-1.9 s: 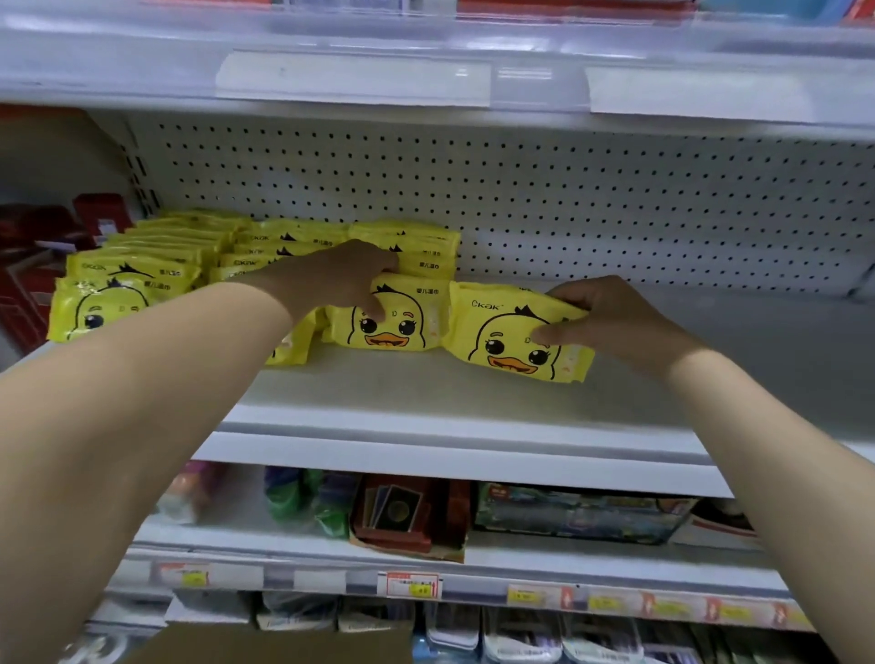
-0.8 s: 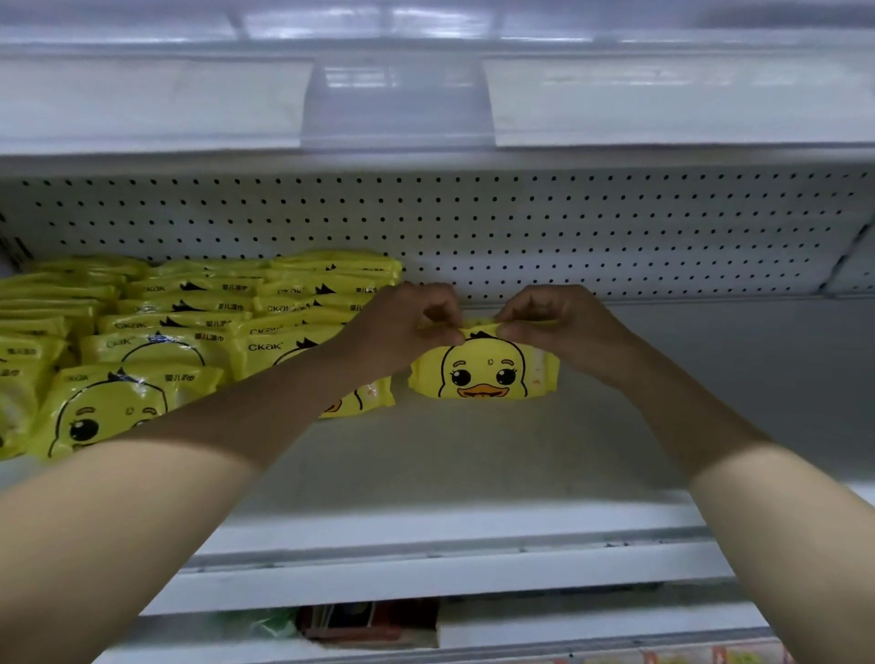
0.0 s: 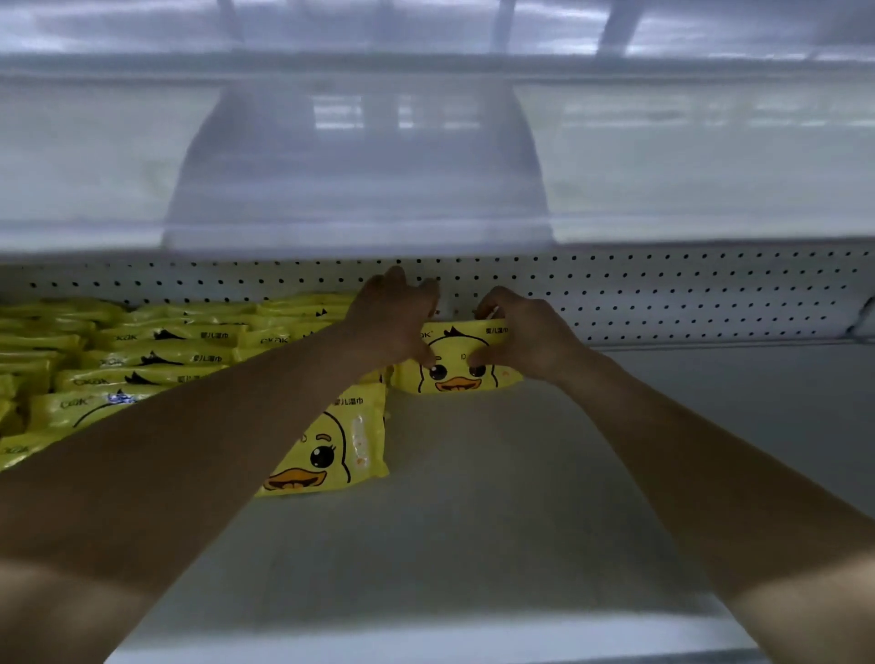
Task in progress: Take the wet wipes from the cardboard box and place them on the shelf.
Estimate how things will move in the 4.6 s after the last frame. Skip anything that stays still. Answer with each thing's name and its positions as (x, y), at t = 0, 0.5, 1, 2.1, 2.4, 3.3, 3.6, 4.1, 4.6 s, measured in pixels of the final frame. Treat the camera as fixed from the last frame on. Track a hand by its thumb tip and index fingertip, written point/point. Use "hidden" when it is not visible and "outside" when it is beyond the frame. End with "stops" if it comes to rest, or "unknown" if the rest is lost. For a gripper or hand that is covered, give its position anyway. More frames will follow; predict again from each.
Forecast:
yellow duck wet wipes pack: (458, 357) (455, 334) (443, 330) (466, 319) stops
left hand: (437, 368)/(425, 311) (434, 344)/(418, 291) (384, 370)/(354, 302) outside outside outside outside outside outside
right hand: (469, 369)/(478, 319) (467, 340)/(491, 298) (443, 346)/(467, 273) outside outside outside outside outside outside

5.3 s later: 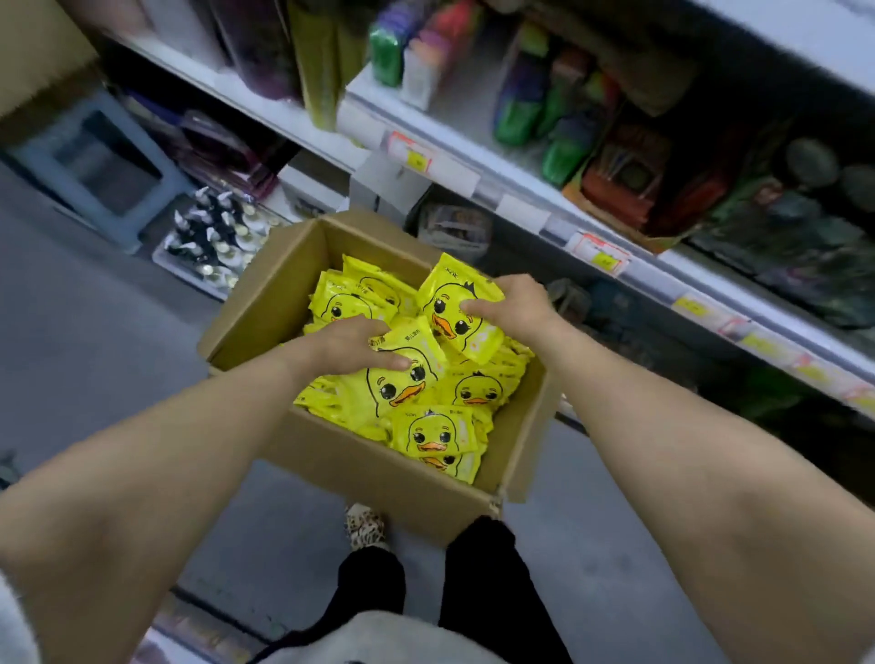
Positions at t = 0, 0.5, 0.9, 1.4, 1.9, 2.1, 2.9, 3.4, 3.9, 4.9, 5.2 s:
yellow duck wet wipes pack: (398, 372) (569, 349) outside outside outside outside outside outside outside outside outside
yellow duck wet wipes pack: (461, 308) (704, 284) outside outside outside outside outside outside outside outside outside
left hand: (412, 363)/(388, 326) (608, 315)/(559, 312) outside/(862, 293) outside outside outside outside outside outside outside outside
right hand: (460, 304)/(477, 307) (707, 290)/(722, 294) outside outside outside outside outside outside outside outside outside

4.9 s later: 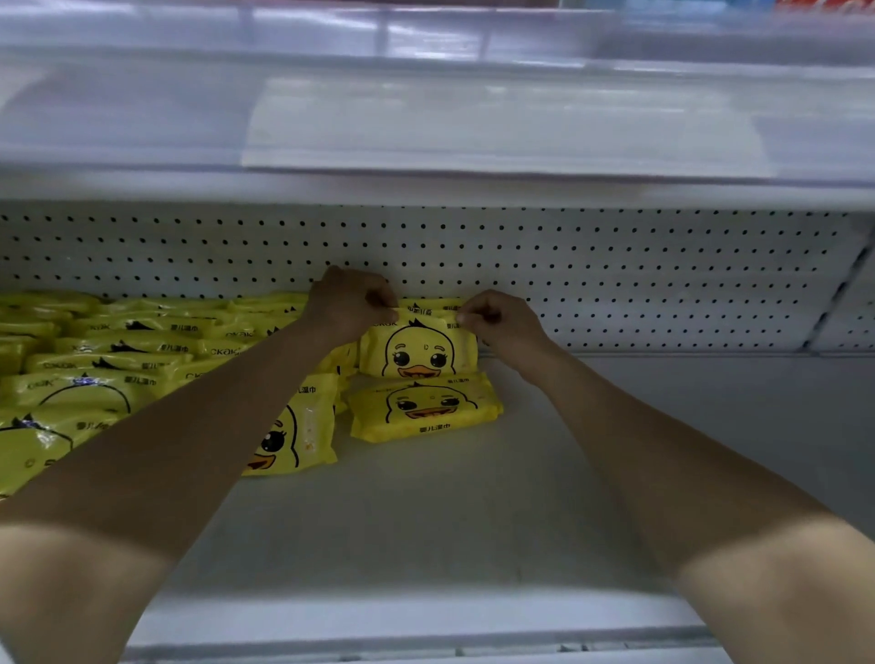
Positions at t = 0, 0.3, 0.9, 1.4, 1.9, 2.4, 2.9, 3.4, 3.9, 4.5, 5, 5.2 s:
yellow duck wet wipes pack: (424, 407) (424, 407) (424, 407) (424, 407) (424, 407) (430, 406) (426, 388) (423, 355) (437, 356) (432, 366) stops
left hand: (399, 318)/(395, 311) (387, 325)/(384, 306) (387, 327)/(381, 322) (391, 305)/(388, 299) (398, 326)/(389, 298) (410, 413)/(414, 365) (411, 427)/(394, 351) (403, 384)/(374, 297) (421, 383)/(398, 297) (403, 658)/(337, 501) unknown
right hand: (457, 317)/(459, 315) (457, 324)/(458, 318) (461, 316)/(466, 320) (454, 302)/(461, 301) (473, 309)/(486, 308) (468, 417)/(470, 370) (457, 419)/(462, 344) (441, 378)/(460, 317) (471, 377)/(485, 297) (517, 603)/(500, 477) outside outside

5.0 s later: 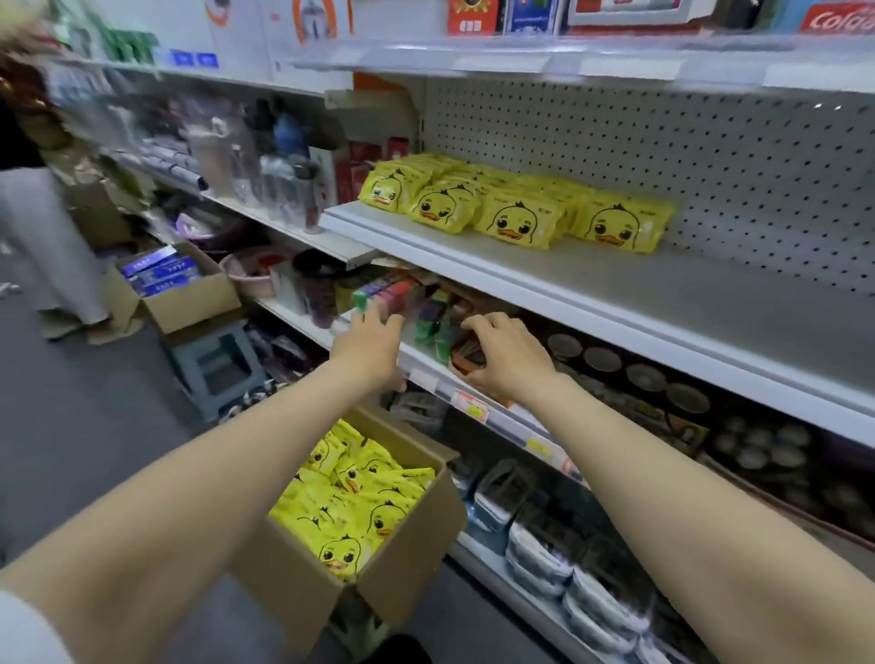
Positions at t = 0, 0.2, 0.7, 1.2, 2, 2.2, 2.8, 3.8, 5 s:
yellow duck wet wipes pack: hidden hidden (307, 474) (307, 474) (316, 471) (311, 475) (314, 497) (488, 340) (616, 240)
yellow duck wet wipes pack: (388, 515) (388, 515) (388, 515) (388, 515) (381, 510) (381, 514) (377, 499) (574, 342) (727, 244)
left hand: (403, 385)/(395, 318) (357, 383)/(348, 330) (291, 420)/(302, 381) (298, 444)/(309, 423) (309, 459)/(325, 433) (309, 453)/(317, 443) (312, 461)/(314, 463) (481, 355)/(472, 345) (607, 242)/(621, 217)
right hand: (468, 375)/(466, 323) (421, 380)/(419, 331) (341, 413)/(341, 380) (344, 459)/(358, 445) (372, 487)/(389, 483) (374, 497)/(388, 491) (384, 480)/(389, 480) (577, 355)/(594, 290) (740, 244)/(751, 224)

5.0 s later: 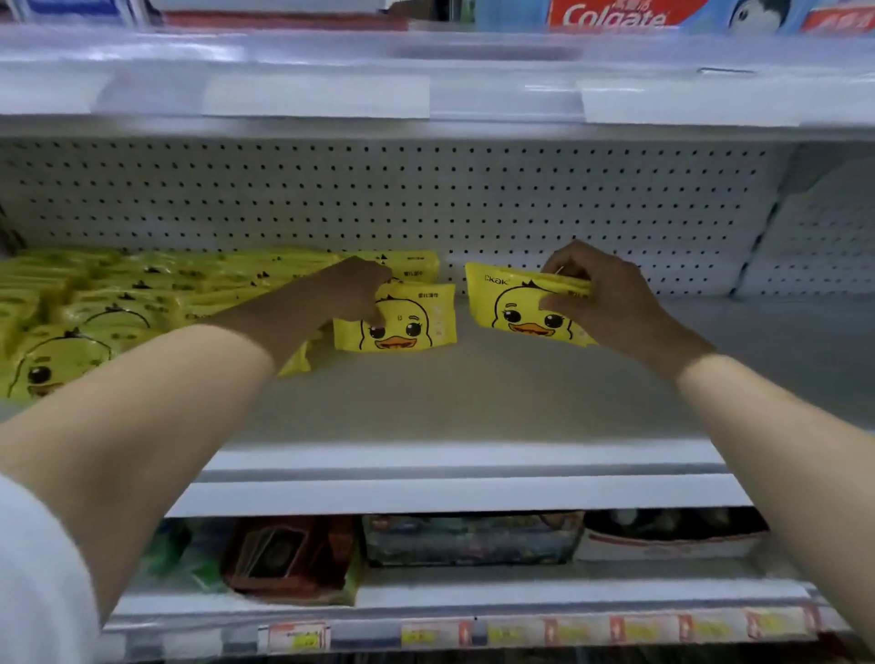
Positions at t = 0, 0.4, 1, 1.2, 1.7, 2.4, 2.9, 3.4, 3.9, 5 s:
yellow duck wet wipes pack: (396, 318) (377, 303) (361, 278) (361, 274) (374, 274) (377, 277) (382, 276) (380, 274) hidden hidden
yellow duck wet wipes pack: (530, 307) (473, 321) (371, 320) stops
left hand: (388, 327)/(388, 286) (367, 314)/(369, 265) (340, 247)/(337, 250) (339, 244)/(337, 247) (354, 274)/(352, 269) (358, 277)/(352, 274) (359, 266)/(349, 269) (360, 262)/(343, 242) (293, 415)/(266, 348) outside
right hand: (544, 304)/(546, 278) (484, 318)/(485, 294) (380, 318)/(386, 292) (374, 313)/(378, 281) (413, 266)/(414, 262) (411, 275)/(414, 272) (418, 269)/(421, 274) (422, 270)/(424, 241) (420, 400)/(390, 320) outside

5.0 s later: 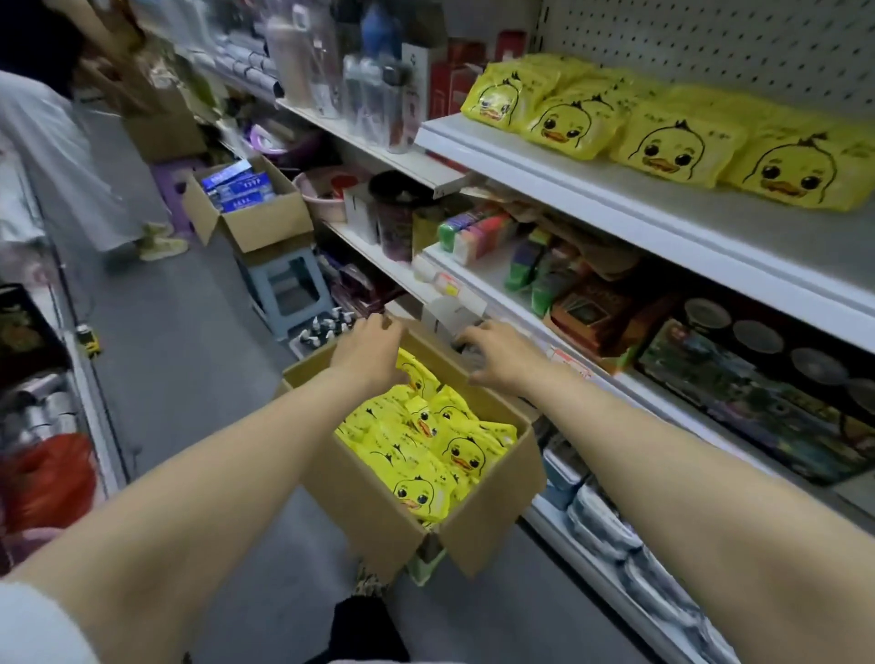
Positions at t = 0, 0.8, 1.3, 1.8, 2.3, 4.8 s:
yellow duck wet wipes pack: (416, 493) (416, 493) (415, 489) (420, 490) (432, 452) (841, 132)
yellow duck wet wipes pack: (466, 453) (466, 453) (460, 458) (462, 449) (485, 415) (779, 193)
left hand: (411, 378)/(401, 328) (396, 426)/(400, 410) (415, 469)/(419, 459) (415, 492)/(411, 478) (434, 442)/(421, 426) (815, 164)/(796, 146)
right hand: (465, 382)/(452, 341) (454, 439)/(468, 429) (464, 456)/(478, 439) (464, 448)/(478, 441) (484, 411)/(500, 408) (791, 188)/(810, 165)

